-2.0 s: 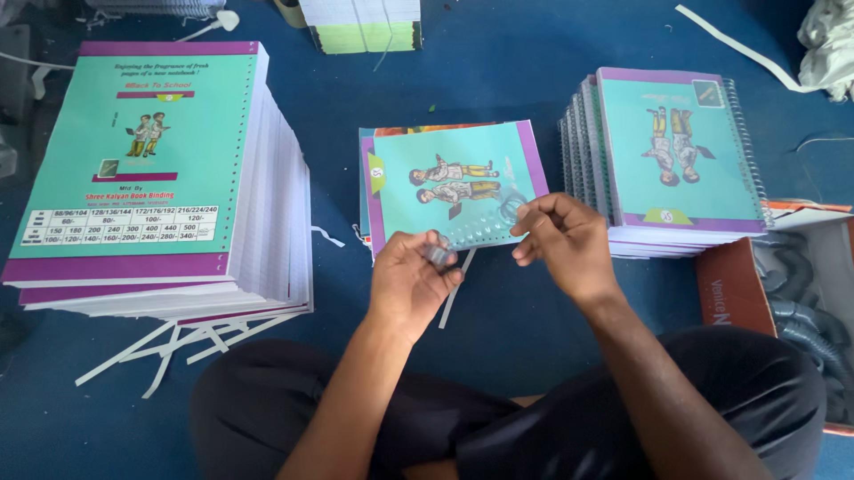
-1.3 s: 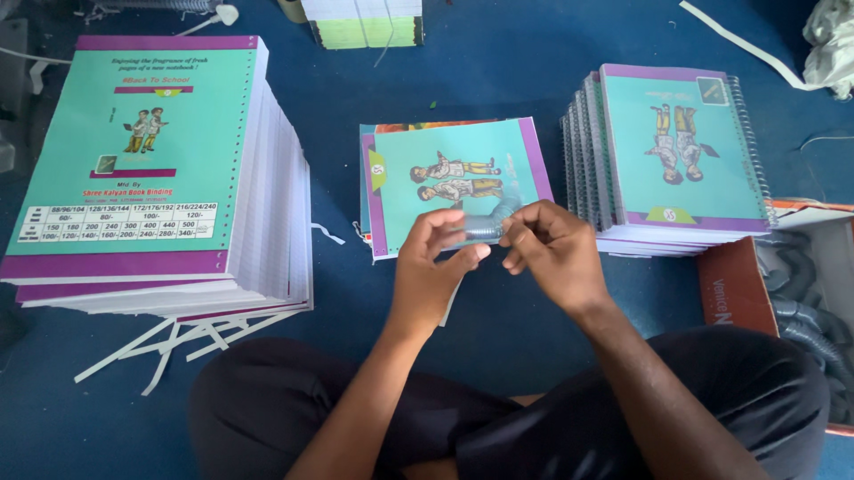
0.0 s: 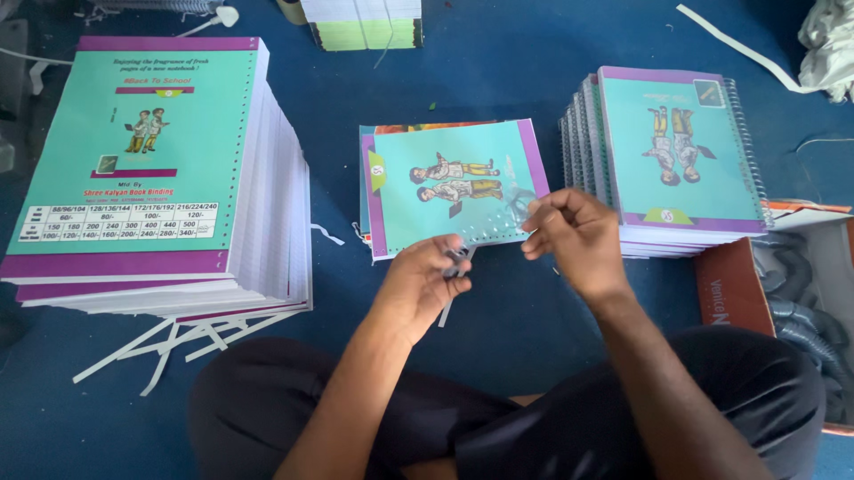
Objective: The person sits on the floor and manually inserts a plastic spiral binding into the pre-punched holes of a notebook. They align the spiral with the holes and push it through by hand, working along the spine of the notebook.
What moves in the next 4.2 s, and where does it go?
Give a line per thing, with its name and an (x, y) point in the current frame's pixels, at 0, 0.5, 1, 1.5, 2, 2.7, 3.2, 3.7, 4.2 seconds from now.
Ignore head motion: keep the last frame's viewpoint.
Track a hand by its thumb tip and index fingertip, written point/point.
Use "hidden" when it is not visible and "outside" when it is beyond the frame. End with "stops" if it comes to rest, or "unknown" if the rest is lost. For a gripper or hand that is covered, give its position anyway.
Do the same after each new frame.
clear plastic spiral binding coil: (504, 223) (519, 188) (597, 161) (549, 171) (486, 211) (476, 213) (481, 216) (486, 217) (499, 213)
left hand: (448, 258)/(455, 247) (354, 207)/(361, 230) (293, 209)/(298, 226) (379, 219)/(382, 222) (464, 247)/(468, 239) (483, 263)/(475, 243) (485, 261)/(454, 223) (481, 259)/(473, 253) (447, 237)/(455, 240)
right hand: (539, 204)/(533, 213) (597, 173)/(594, 182) (732, 143)/(724, 151) (620, 167)/(609, 167) (524, 209)/(522, 187) (487, 249)/(482, 233) (490, 251)/(483, 245) (493, 244)/(490, 242) (554, 200)/(539, 206)

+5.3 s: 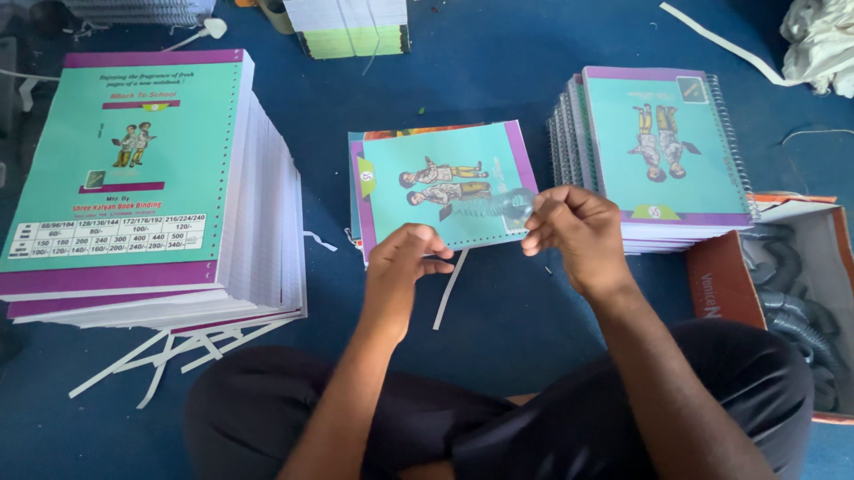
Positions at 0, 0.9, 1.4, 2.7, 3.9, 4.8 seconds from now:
clear plastic spiral binding coil: (500, 205) (494, 214) (533, 186) (491, 207) (407, 281) (368, 273)
left hand: (423, 231)/(440, 246) (461, 239)/(463, 237) (326, 209)/(332, 214) (430, 221)/(444, 214) (385, 288)/(402, 254) (370, 289)/(374, 259)
right hand: (549, 198)/(537, 206) (537, 203)/(529, 213) (611, 173)/(599, 179) (526, 210)/(517, 213) (424, 274)/(416, 257) (401, 290)/(399, 271)

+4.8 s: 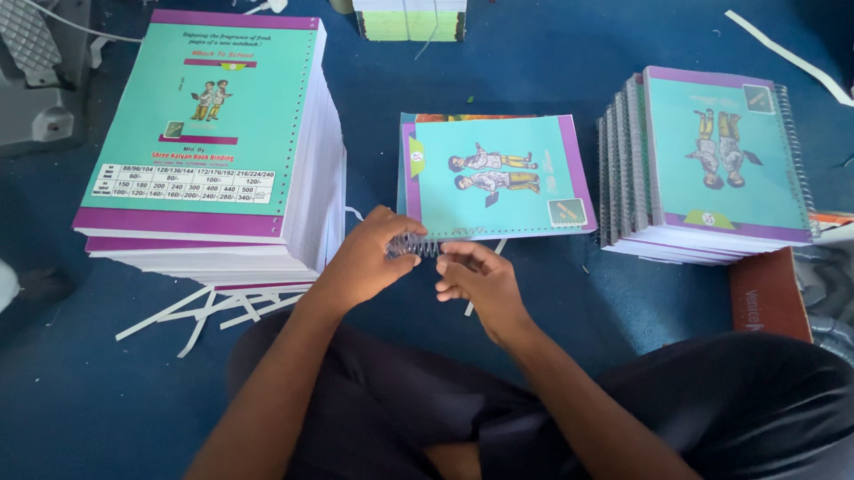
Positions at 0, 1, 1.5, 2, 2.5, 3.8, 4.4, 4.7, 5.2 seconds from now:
clear plastic spiral binding coil: (414, 247) (403, 257) (407, 255) (395, 248) (364, 308) (365, 293) (375, 276) stops
left hand: (416, 262)/(422, 232) (415, 273)/(416, 257) (424, 260)/(420, 253) (419, 256)/(419, 227) (402, 248)/(403, 248) (407, 232)/(407, 247) (414, 225)/(414, 243) stops
right hand: (444, 267)/(442, 249) (435, 261)/(429, 267) (454, 244)/(452, 251) (432, 254)/(422, 252) (414, 256)/(404, 252) (415, 247)/(408, 252) stops

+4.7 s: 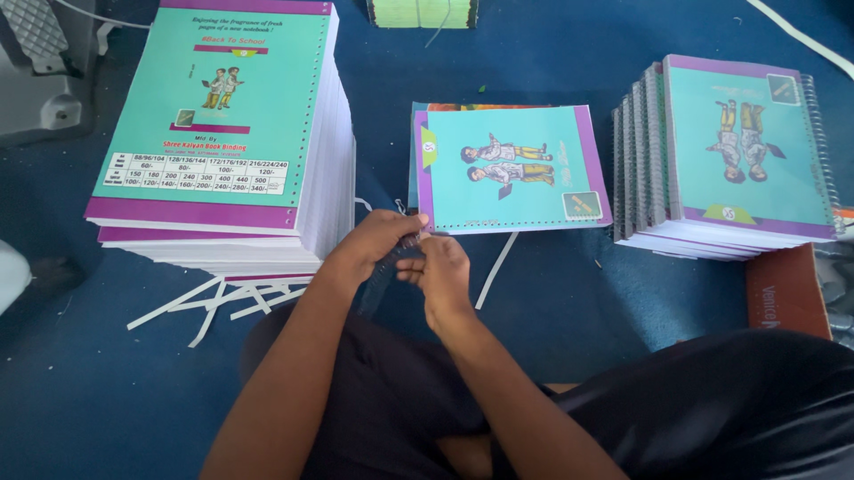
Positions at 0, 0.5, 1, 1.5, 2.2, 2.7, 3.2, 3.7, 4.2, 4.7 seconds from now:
clear plastic spiral binding coil: (383, 269) (385, 267) (384, 265) (386, 261) (386, 263) (386, 261) stops
left hand: (423, 217)/(421, 238) (423, 217)/(419, 239) (422, 215)/(419, 238) (421, 214)/(420, 235) (421, 214)/(419, 236) (420, 214)/(421, 234) (411, 230)/(413, 219) (410, 227)/(415, 215) (412, 223)/(413, 221) (420, 230)/(411, 219)
right hand: (426, 235)/(417, 241) (425, 235)/(416, 244) (422, 235)/(417, 239) (424, 231)/(417, 240) (421, 231)/(413, 244) (425, 223)/(417, 248) (429, 221)/(422, 244) (423, 233)/(418, 238) (438, 238)/(423, 240) (438, 241)/(436, 245)

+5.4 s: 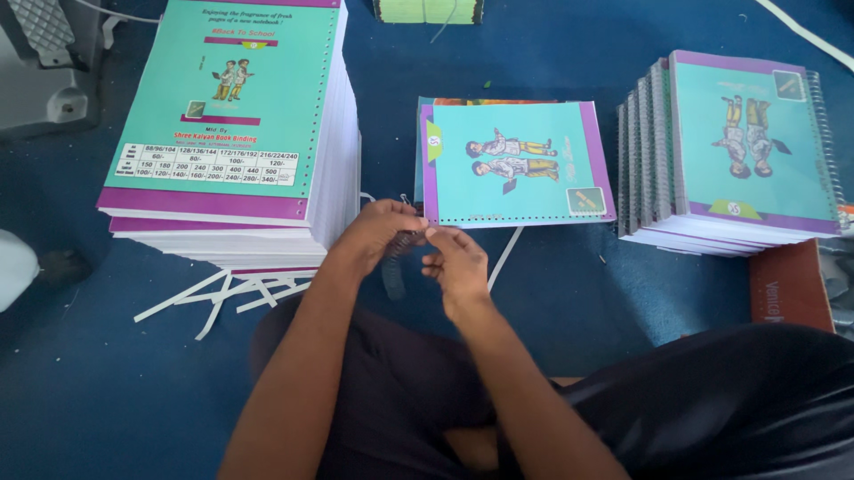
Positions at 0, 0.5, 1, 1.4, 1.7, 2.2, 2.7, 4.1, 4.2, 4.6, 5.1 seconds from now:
clear plastic spiral binding coil: (395, 252) (397, 254) (399, 246) (395, 250) (396, 247) (400, 246) (400, 246) (410, 239) (412, 235) (400, 248) (421, 229)
left hand: (422, 220)/(417, 214) (425, 215)/(416, 215) (424, 213)/(422, 219) (430, 220)/(422, 213) (427, 212)/(421, 219) (431, 210)/(432, 226) (427, 209)/(430, 224) (420, 215)/(420, 216) (419, 212)/(421, 217) (424, 225)/(418, 210) (418, 232)/(417, 210)
right hand: (432, 232)/(430, 233) (431, 239)/(431, 230) (434, 240)/(439, 230) (434, 235)/(430, 231) (433, 227)/(426, 231) (437, 218)/(422, 236) (438, 216)/(419, 238) (431, 220)/(426, 229) stops

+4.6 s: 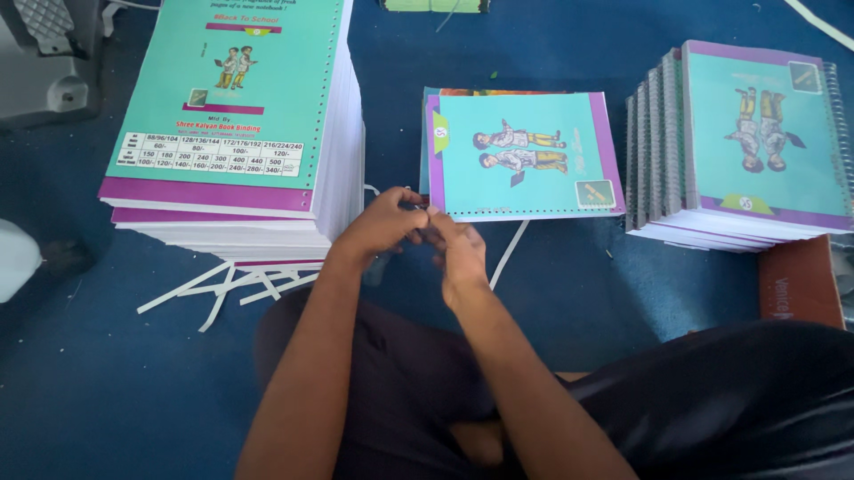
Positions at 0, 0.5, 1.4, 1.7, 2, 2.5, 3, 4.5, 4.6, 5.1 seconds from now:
clear plastic spiral binding coil: (404, 243) (425, 224) (427, 221) (427, 223) (419, 228) (417, 230) (426, 235) (435, 219) stops
left hand: (428, 220)/(423, 205) (422, 227)/(421, 205) (425, 225)/(417, 199) (425, 229)/(418, 199) (429, 209)/(421, 204) (432, 203)/(429, 219) (431, 224)/(428, 228) (431, 196)/(427, 172) (435, 200)/(428, 179) (432, 220)/(420, 200)
right hand: (436, 215)/(435, 217) (435, 211)/(436, 229) (451, 213)/(431, 220) (450, 208)/(432, 233) (443, 210)/(429, 218) (439, 217)/(443, 212) (452, 221)/(437, 226) (458, 214)/(442, 225) stops

